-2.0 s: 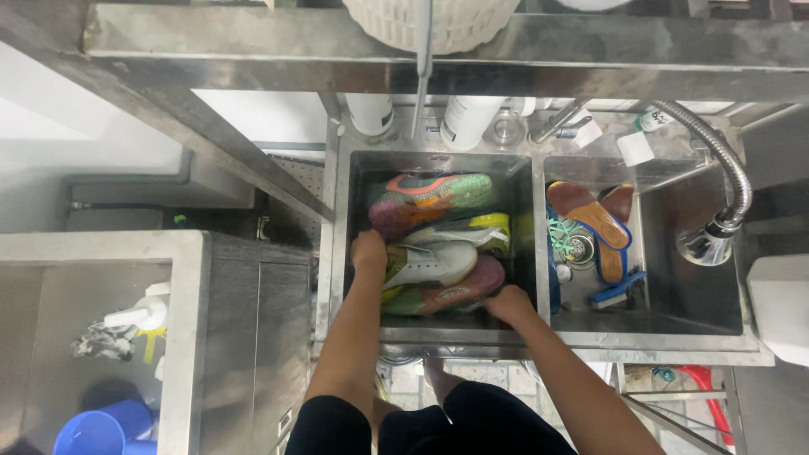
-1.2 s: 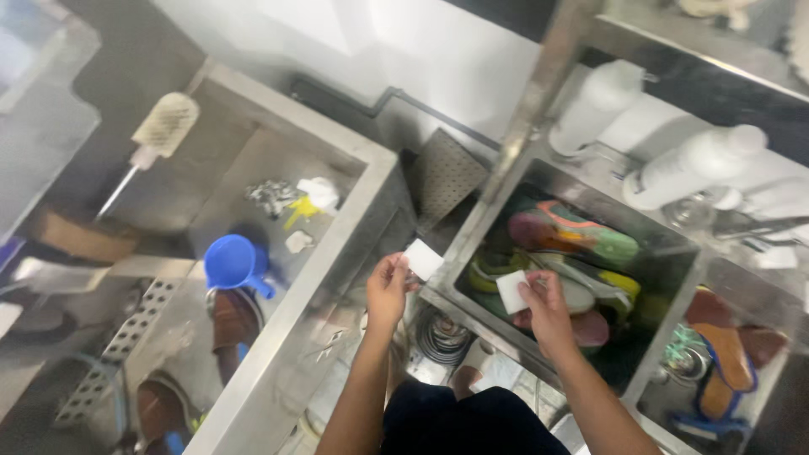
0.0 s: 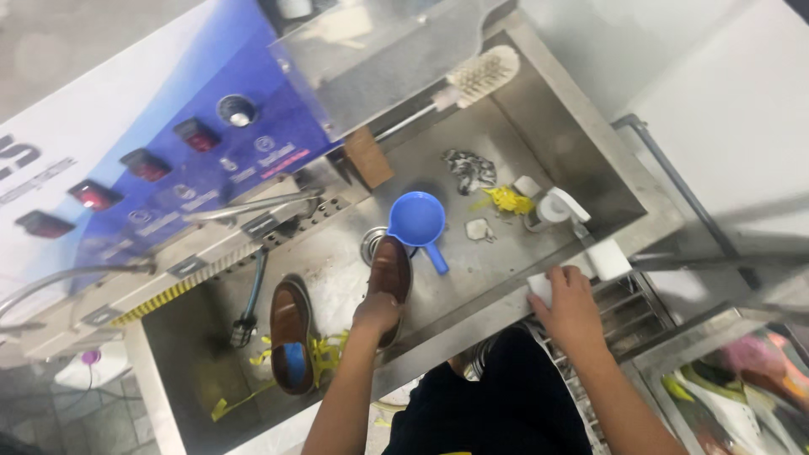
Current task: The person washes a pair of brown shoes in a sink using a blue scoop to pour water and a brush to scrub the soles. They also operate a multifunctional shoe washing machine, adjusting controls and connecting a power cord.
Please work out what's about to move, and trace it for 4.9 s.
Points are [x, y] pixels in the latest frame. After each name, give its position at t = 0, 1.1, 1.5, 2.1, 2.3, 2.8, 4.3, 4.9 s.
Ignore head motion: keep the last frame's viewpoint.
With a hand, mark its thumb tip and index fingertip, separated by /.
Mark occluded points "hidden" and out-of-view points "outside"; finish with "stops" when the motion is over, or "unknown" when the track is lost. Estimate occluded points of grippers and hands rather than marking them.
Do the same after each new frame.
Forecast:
brown shoe with blue insert: [292, 335] [292, 335] [281, 329] [301, 320] [302, 319] [301, 324] [264, 342] [264, 342]
left hand: [404, 308]/[394, 308] [377, 322]/[371, 318] [287, 374]/[290, 369] [333, 348]/[326, 323] [319, 340]/[318, 329] [332, 349]/[324, 330] outside outside
right hand: [531, 298]/[548, 274] [322, 309]/[319, 297] [27, 250]/[20, 243] [25, 218]/[31, 216] [32, 221]/[29, 215] [46, 224]/[45, 221] outside/[84, 454] [103, 452]/[109, 445]

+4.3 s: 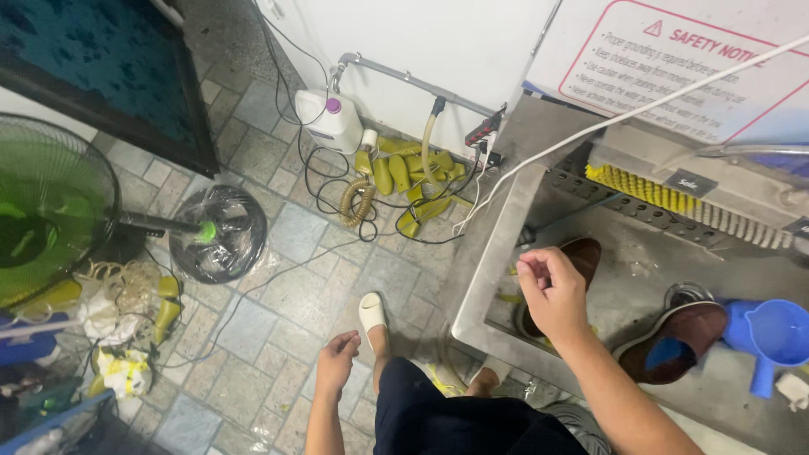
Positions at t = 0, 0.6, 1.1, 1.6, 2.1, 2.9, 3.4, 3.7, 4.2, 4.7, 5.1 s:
left hand: [357, 339]/[356, 334] [298, 299]/[299, 298] [347, 247]/[347, 248] [455, 187]/[457, 181] [494, 171]/[503, 153] [496, 165]/[500, 156] [470, 139]/[473, 121] [475, 136]/[479, 119] [478, 131]/[484, 117] [474, 129]/[476, 114] [414, 161]/[425, 167]
right hand: [520, 264]/[525, 261] [412, 229]/[415, 228] [414, 219]/[417, 219] [426, 232]/[432, 230] [422, 216]/[426, 212] [428, 222]/[429, 221] [433, 209]/[436, 206] [434, 212]/[437, 209] [434, 214]/[437, 210] [424, 216]/[428, 211] [402, 209]/[414, 198]

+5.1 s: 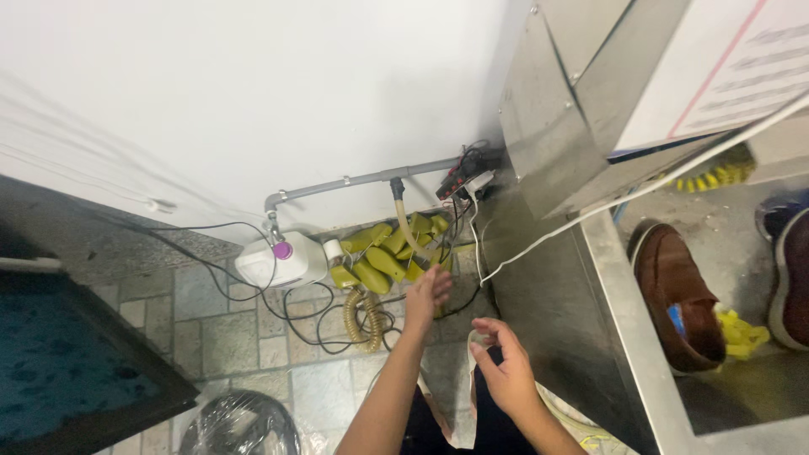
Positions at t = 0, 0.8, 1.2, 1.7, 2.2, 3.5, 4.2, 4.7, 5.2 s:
brown shoe with blue insert: [676, 297] [676, 297] [676, 297] [676, 297] [673, 291] [660, 291] [650, 290] [649, 292] [665, 300]
left hand: [430, 271]/[440, 265] [663, 429]/[673, 410] [694, 364]/[695, 358] [707, 350]/[700, 339] [738, 322]/[722, 320] [711, 352]/[684, 329] [709, 355]/[693, 334] [690, 340]/[683, 337] [676, 335]/[688, 334]
right hand: [476, 348]/[478, 324] outside/[808, 424] outside outside outside outside outside outside outside

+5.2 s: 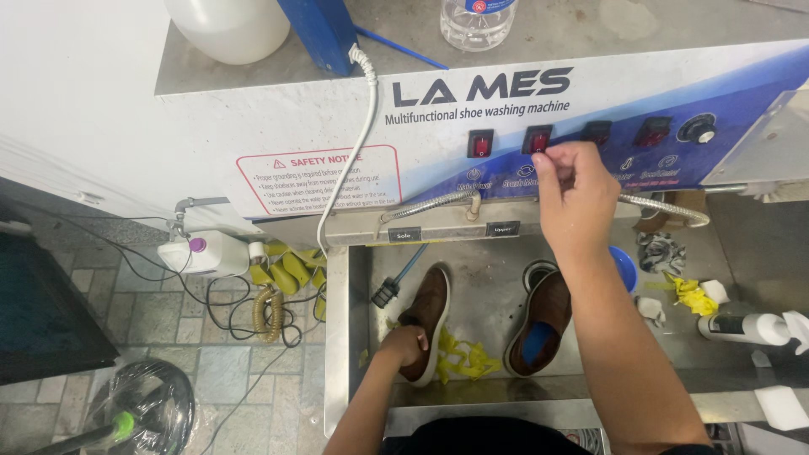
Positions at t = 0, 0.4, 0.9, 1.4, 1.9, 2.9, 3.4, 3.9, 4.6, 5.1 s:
left hand: [412, 348]/[423, 349] [408, 350]/[419, 351] [410, 351]/[420, 352] [419, 352]/[427, 353] [442, 362]/[448, 349] [195, 400]/[206, 393] [228, 350]/[235, 348] [314, 252]/[317, 250] [355, 229]/[352, 225] [357, 226]/[353, 226]
right hand: [540, 156]/[552, 157] [537, 146]/[551, 151] [533, 145]/[551, 159] [540, 133]/[557, 158] [529, 156]/[556, 167] [273, 319]/[276, 318] [313, 290]/[317, 284] [329, 275]/[334, 266] [324, 293]/[326, 280] [323, 294]/[324, 283]

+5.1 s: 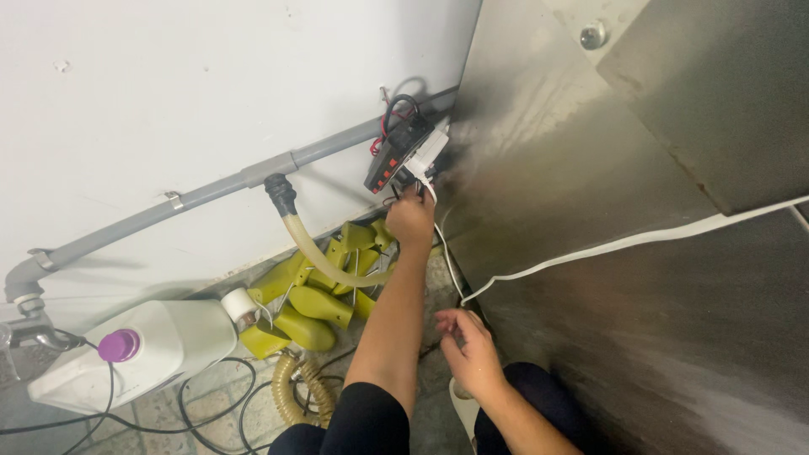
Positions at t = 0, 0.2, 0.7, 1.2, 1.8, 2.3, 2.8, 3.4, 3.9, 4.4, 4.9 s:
left hand: [429, 189]/[419, 191] [434, 200]/[430, 175] [432, 179]/[430, 160] [428, 179]/[427, 151] [430, 195]/[424, 182] [388, 174]/[371, 149] [395, 176]/[376, 153] [388, 184]/[374, 160] [392, 189]/[369, 153] [388, 193]/[372, 163] [367, 202]/[364, 174]
right hand: [447, 337]/[439, 316] [445, 339]/[438, 321] [437, 352]/[430, 340] [435, 357]/[427, 348] [430, 357]/[422, 349] [432, 332]/[425, 319] [432, 334]/[423, 319] [432, 337]/[423, 323] [430, 339]/[420, 326] stops

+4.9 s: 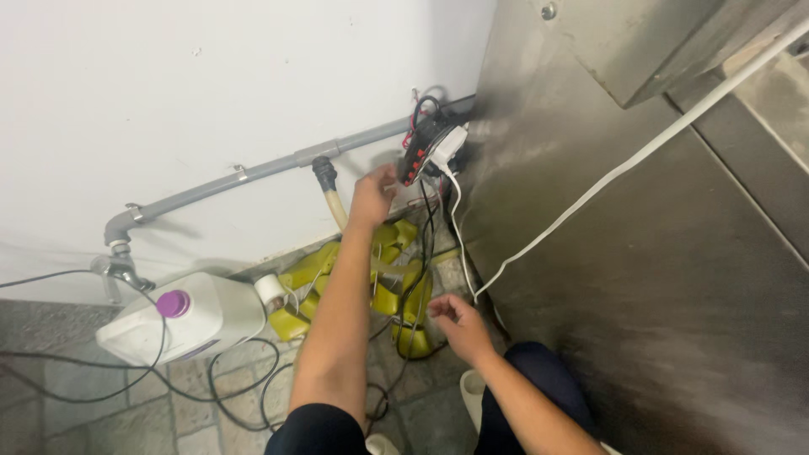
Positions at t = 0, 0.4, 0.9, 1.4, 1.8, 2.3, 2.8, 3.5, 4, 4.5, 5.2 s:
left hand: [394, 190]/[393, 165] [395, 338]/[396, 325] outside outside outside outside outside outside outside outside outside
right hand: [439, 318]/[433, 307] [459, 413]/[447, 386] unknown

